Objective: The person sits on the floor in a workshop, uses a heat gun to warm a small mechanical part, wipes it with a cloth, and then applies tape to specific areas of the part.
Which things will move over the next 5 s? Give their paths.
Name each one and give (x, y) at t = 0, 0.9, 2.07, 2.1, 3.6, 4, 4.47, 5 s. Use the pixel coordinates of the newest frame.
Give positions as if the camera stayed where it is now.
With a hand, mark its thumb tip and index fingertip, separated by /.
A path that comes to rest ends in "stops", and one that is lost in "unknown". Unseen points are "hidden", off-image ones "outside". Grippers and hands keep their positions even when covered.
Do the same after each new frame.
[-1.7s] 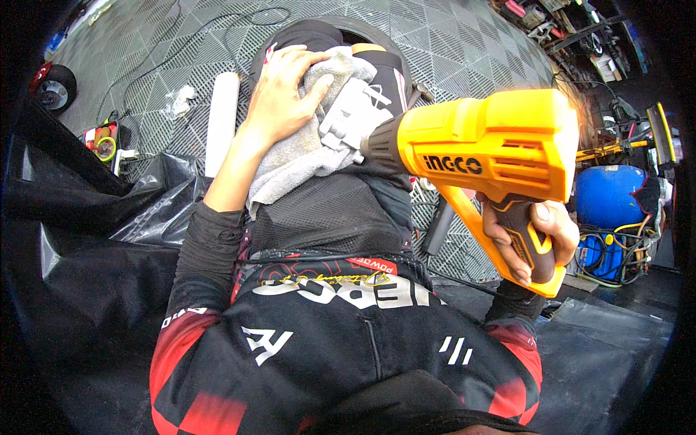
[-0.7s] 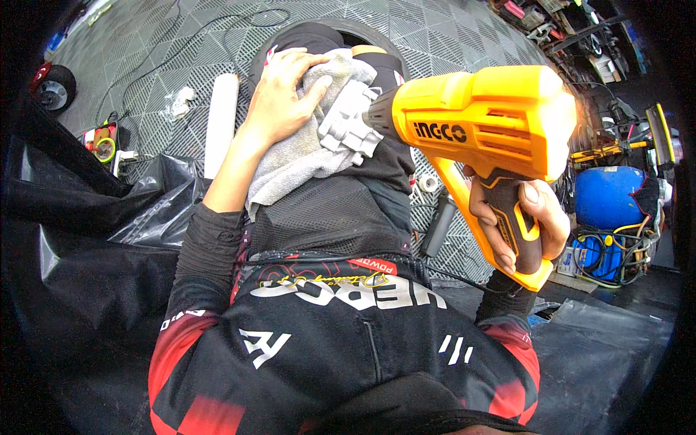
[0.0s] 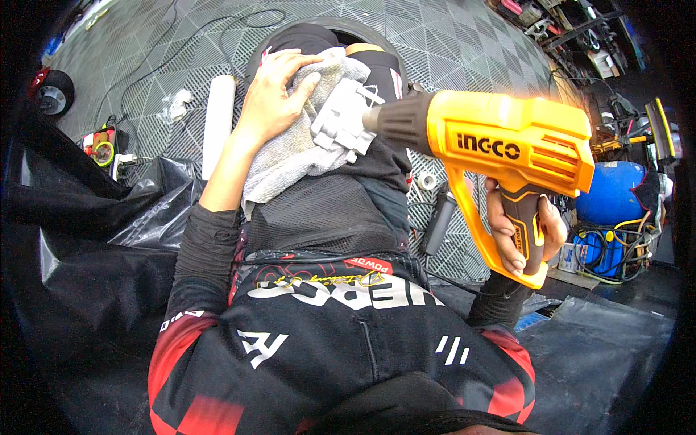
yellow heat gun: (495, 139) (478, 180) outside outside (342, 45) stops
white brake caliper part: (344, 117) (360, 109) (360, 109) (360, 109) (360, 109) (362, 128) (352, 125) (351, 128)
gray cloth: (291, 150) (305, 115) (305, 115) (305, 115) (305, 115) (328, 115) (330, 126) (320, 133)
left hand: (316, 80)/(318, 59) (294, 61)/(301, 54) outside outside (325, 54)/(326, 47) (316, 144)/(349, 131) (301, 135)/(330, 140) (298, 138)/(333, 137)
right hand: (551, 202)/(490, 173) (529, 253)/(501, 188) (284, 93)/outside (307, 86)/outside (437, 92)/(432, 83) (413, 83)/(415, 75) (399, 79)/(402, 73) (394, 80)/(398, 73)

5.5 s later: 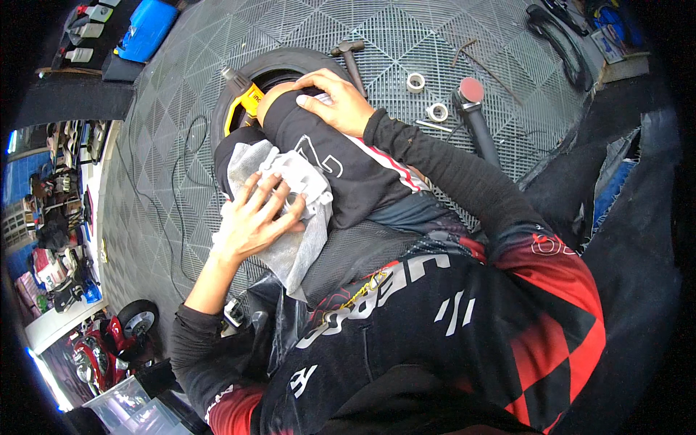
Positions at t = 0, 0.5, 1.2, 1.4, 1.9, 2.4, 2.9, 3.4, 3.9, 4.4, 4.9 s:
white brake caliper part: (297, 183) (290, 156) (278, 166) (285, 168) (284, 165) (280, 171) (260, 173) stops
gray cloth: (291, 234) (317, 224) (334, 195) (332, 175) (313, 193) stops
white tape roll: (437, 112) (437, 112) (437, 112) (437, 112) (429, 97) (421, 82) (281, 108) (236, 119) (300, 122) (266, 99) (142, 195)
left hand: (296, 224)/(301, 196) (312, 200)/(302, 171) (317, 187)/(289, 165) (318, 196)/(302, 169) (312, 202)/(295, 165) (276, 219)/(260, 190) (251, 164)/(235, 140) (203, 141)/(190, 136) (248, 175)/(244, 167) (217, 155)/(218, 146) (117, 184)/(113, 183)
right hand: (300, 102)/(297, 88) (302, 142)/(297, 113) (326, 146)/(306, 122) (316, 107)/(291, 105) (424, 116)/(437, 108) (426, 92)/(430, 86) (289, 98)/(278, 98) (227, 102)/(219, 96) (294, 140)/(273, 126) (270, 99)/(253, 88) (300, 85)/(270, 63)

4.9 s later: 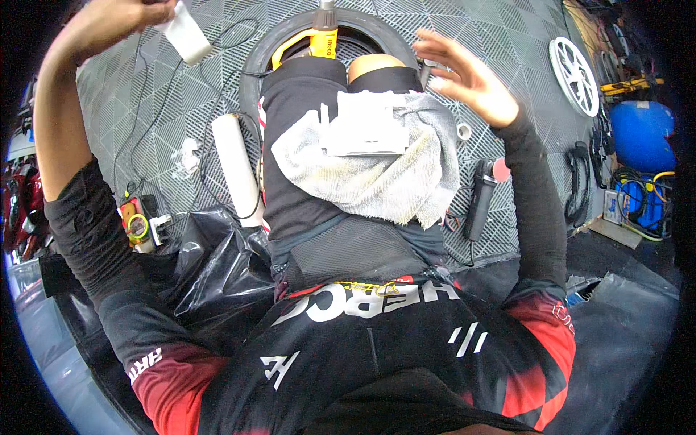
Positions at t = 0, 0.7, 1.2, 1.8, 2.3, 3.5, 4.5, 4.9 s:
white brake caliper part: (365, 124) (365, 124) (371, 147) (364, 123) (366, 115) (359, 130) (356, 57) (362, 94)
white tape roll: (191, 45) (220, 49) (253, 83) (242, 47) (260, 98) (265, 119) (313, 177) (373, 155)
left hand: (177, 10)/(169, 8) (184, 32)/(177, 34) (183, 55)/(175, 57) (171, 29)/(171, 26) (181, 55)/(180, 53) (196, 86)/(190, 78) (149, 183)/(144, 143) (242, 175)/(257, 111)
right hand: (435, 83)/(425, 44) (379, 78)/(368, 66) (410, 180)/(384, 105) (400, 139)/(379, 86) (389, 146)/(377, 66) (396, 139)/(382, 96) (372, 50)/(372, 12) (375, 88)/(355, 53)

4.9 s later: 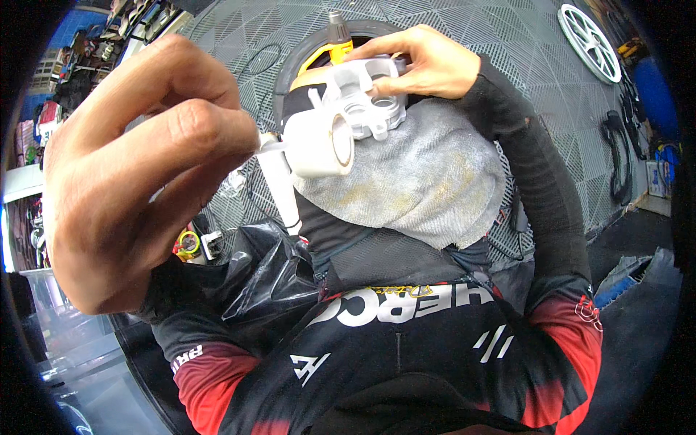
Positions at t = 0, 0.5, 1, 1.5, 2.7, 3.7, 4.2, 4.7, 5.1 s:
white brake caliper part: (364, 96) (358, 106) (327, 118) (327, 118) (327, 118) (348, 85) (348, 90) (357, 93) (358, 91)
white tape roll: (320, 142) (322, 194) (376, 105) (457, 106) (434, 67) (431, 58) stops
left hand: (227, 178)/(225, 129) (227, 191)/(229, 142) (328, 14)/outside (318, 146)/(334, 132) (323, 147)/(333, 131) (322, 144)/(329, 130) (333, 160)/(335, 152) (335, 172)/(338, 157) (344, 163)/(352, 155)
right hand: (375, 88)/(349, 58) (366, 88)/(349, 55) (431, 143)/(400, 68) (470, 99)/(441, 86) (441, 82)/(417, 82) (440, 69)/(412, 73) (447, 78)/(416, 83) (455, 83)/(417, 86) (452, 81)/(403, 85)

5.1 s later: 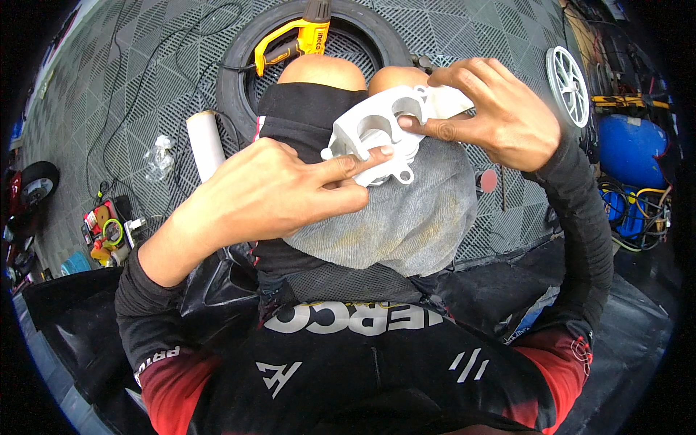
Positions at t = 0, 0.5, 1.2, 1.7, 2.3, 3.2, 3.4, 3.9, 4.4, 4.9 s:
left hand: (321, 195)/(334, 190) (316, 195)/(325, 188) (345, 191)/(369, 143) (352, 190)/(384, 143) (343, 184)/(382, 150) (339, 184)/(381, 146) (344, 181)/(387, 141) (334, 176)/(402, 135) (339, 180)/(370, 140) (344, 183)/(371, 142)
right hand: (461, 127)/(409, 116) (465, 125)/(408, 118) (460, 132)/(407, 119) (470, 121)/(421, 115) (479, 114)/(435, 119) (474, 121)/(423, 124) (479, 122)/(423, 124) (469, 124)/(420, 127) (453, 123)/(399, 117) (453, 126)/(404, 116)

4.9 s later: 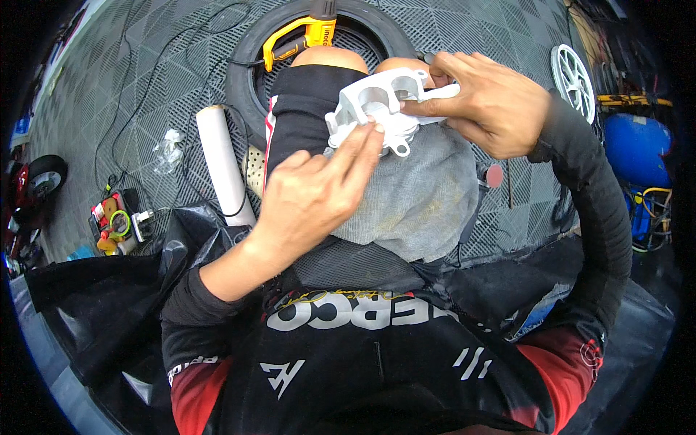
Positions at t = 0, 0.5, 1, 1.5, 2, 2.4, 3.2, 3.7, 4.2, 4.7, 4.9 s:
white brake caliper part: (377, 109) (376, 113) (379, 110) (374, 104) (363, 97) (348, 92) (350, 97) (368, 111) stops
thin craft knife: hidden hidden hidden hidden hidden (448, 176) (464, 139) (446, 138) (440, 144) (422, 118) (416, 113)
left hand: (349, 169)/(375, 128) (347, 175)/(363, 132) (358, 171)/(385, 125) (383, 170)/(408, 118) (390, 158)/(395, 102) (368, 149)/(380, 100) (374, 163)/(386, 120) (443, 62)/(440, 49) (449, 79)/(423, 84) (435, 84)/(440, 84) (426, 86)/(445, 82)
right hand: (456, 114)/(407, 104) (457, 115)/(408, 105) (456, 116)/(411, 105) (451, 113)/(409, 101) (446, 111)/(420, 82) (453, 129)/(454, 122) (461, 148)/(461, 144) (446, 164)/(446, 146) (443, 167)/(445, 138) (425, 153)/(427, 119) (421, 152)/(424, 117)

